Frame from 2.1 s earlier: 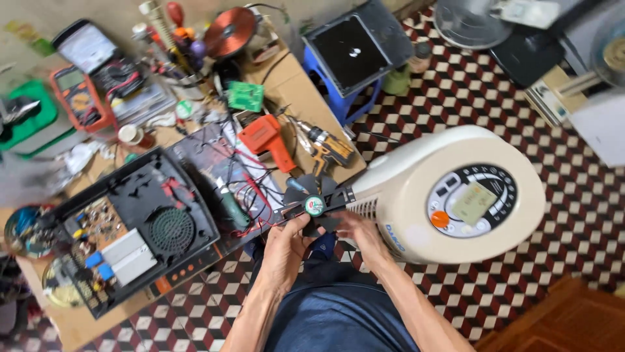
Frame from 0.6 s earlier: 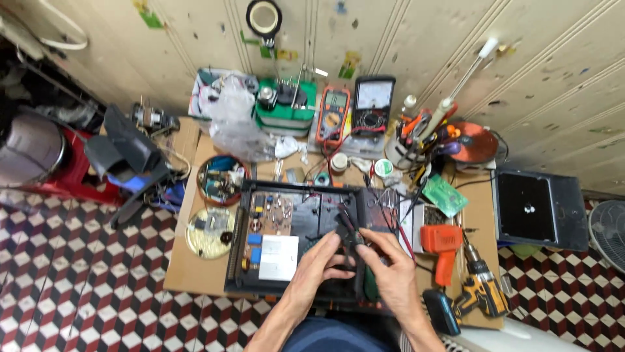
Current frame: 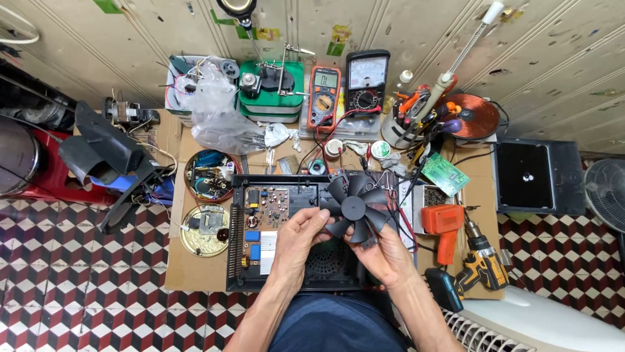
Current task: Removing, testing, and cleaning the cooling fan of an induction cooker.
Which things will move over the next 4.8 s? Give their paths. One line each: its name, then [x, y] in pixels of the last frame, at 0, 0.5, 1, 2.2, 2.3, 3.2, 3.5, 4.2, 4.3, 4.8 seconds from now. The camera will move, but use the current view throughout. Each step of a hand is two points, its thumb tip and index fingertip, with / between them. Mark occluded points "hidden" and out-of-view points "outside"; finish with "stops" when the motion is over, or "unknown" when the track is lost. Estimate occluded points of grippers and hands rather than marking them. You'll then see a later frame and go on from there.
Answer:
black cooling fan: [353, 208] [349, 217] [352, 222] [352, 211] [351, 211] [347, 214] [345, 213] [344, 214] stops
left hand: [323, 214]/[327, 212] [343, 218]/[341, 216] [348, 225]/[347, 217] [339, 221]/[343, 205] [337, 220]/[342, 205] [336, 219]/[337, 205] stops
right hand: [370, 213]/[360, 208] [365, 220]/[354, 215] [368, 226]/[357, 220] [352, 231]/[370, 202] [351, 232]/[372, 201] [349, 233]/[369, 203] [349, 233]/[368, 203] [347, 232]/[364, 203] stops

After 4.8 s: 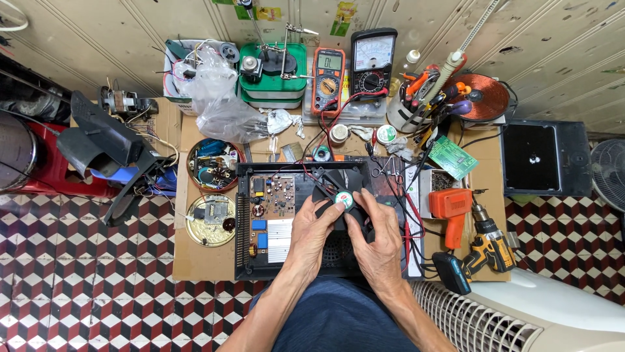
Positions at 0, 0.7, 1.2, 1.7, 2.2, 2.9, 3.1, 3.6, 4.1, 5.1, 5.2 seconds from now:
black cooling fan: [344, 200] [342, 199] [343, 199] [338, 196] [366, 213] [304, 209] [306, 196] stops
left hand: [341, 205]/[336, 193] [340, 205]/[333, 192] [339, 206]/[334, 192] [338, 206]/[334, 185] [357, 231]/[373, 196] [305, 208]/[297, 190] [302, 195]/[299, 172] [313, 200]/[333, 199] [323, 212]/[337, 230] [361, 173]/[353, 162] [374, 173]/[360, 160]
right hand: [348, 219]/[364, 190] [347, 219]/[363, 189] [347, 217]/[363, 188] [356, 210]/[363, 188] [388, 202]/[371, 200] [383, 200]/[370, 200] [367, 205]/[361, 198] [351, 191]/[337, 200] [330, 158]/[344, 159] [368, 138]/[368, 140] [370, 134]/[369, 134]

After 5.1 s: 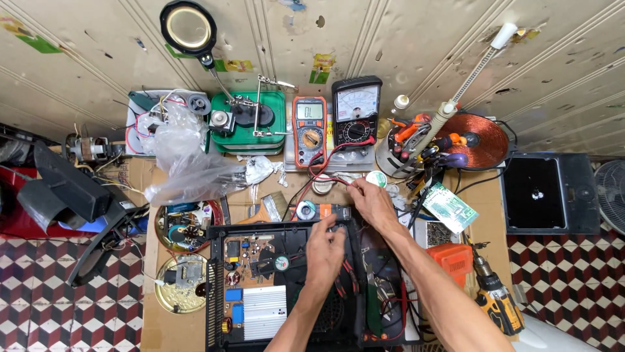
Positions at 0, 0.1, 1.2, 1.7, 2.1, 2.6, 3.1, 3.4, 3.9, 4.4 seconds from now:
red and black multimeter probes: [347, 182] [349, 182] [399, 301] [408, 272] [451, 231] [342, 292] [326, 296] [321, 297] [326, 297] [341, 290]
left hand: [343, 229]/[334, 215] [356, 230]/[342, 214] [358, 256]/[348, 248] outside [349, 329]/[350, 327] [280, 261]/[269, 251] [279, 260]/[267, 255] [279, 261]/[268, 256] [280, 260]/[268, 256] [282, 262]/[276, 260]
right hand: [351, 188]/[351, 188] [351, 186]/[352, 185] [399, 321]/[390, 295] [454, 265]/[428, 261] [463, 244]/[450, 241] [344, 304]/[339, 295] [327, 310]/[320, 303] [323, 312]/[316, 302] [326, 312]/[321, 303] [340, 307]/[335, 298]

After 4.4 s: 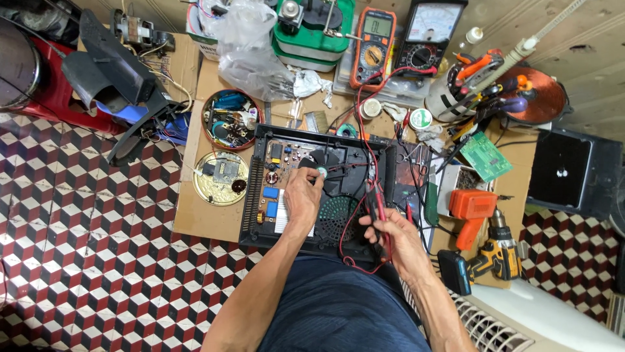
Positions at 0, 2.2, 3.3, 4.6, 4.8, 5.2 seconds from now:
red and black multimeter probes: [378, 209] hidden [378, 213] [367, 216] stops
left hand: [322, 179]/[315, 176] [396, 179]/[406, 178] [354, 207]/[360, 202] [346, 202]/[355, 197] [347, 202]/[354, 197] [355, 209]/[355, 197]
right hand: [375, 223]/[371, 216] outside [368, 209]/[360, 214] [366, 219]/[360, 216] stops

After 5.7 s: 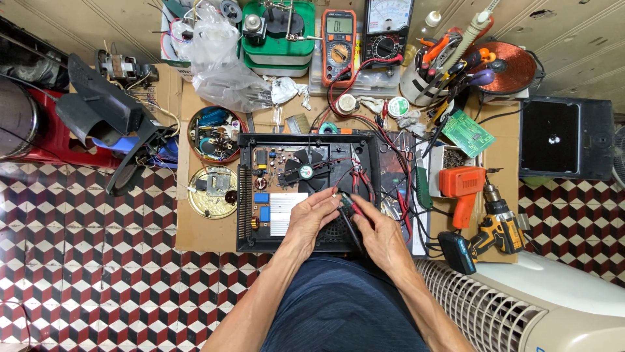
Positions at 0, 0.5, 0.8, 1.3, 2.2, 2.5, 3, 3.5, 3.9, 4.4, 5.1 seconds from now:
red and black multimeter probes: [351, 212] [348, 216] [348, 216] [349, 216] [351, 225] [350, 219] [349, 218] [349, 216] [348, 210] stops
right hand: [356, 218]/[353, 199] [353, 214]/[349, 200] [353, 213]/[349, 200] [353, 213]/[350, 200] [354, 213]/[353, 202] [352, 210]/[349, 202] [352, 209]/[349, 201] [346, 216]/[345, 202] stops

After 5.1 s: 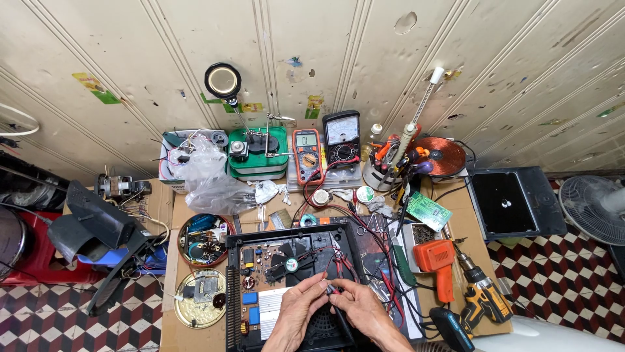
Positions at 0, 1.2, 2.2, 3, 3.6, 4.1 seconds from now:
right hand: [332, 299]/[330, 284] [334, 301]/[328, 288] [334, 301]/[333, 287] [333, 298]/[329, 285] [336, 285]/[328, 285] [340, 288]/[331, 283]

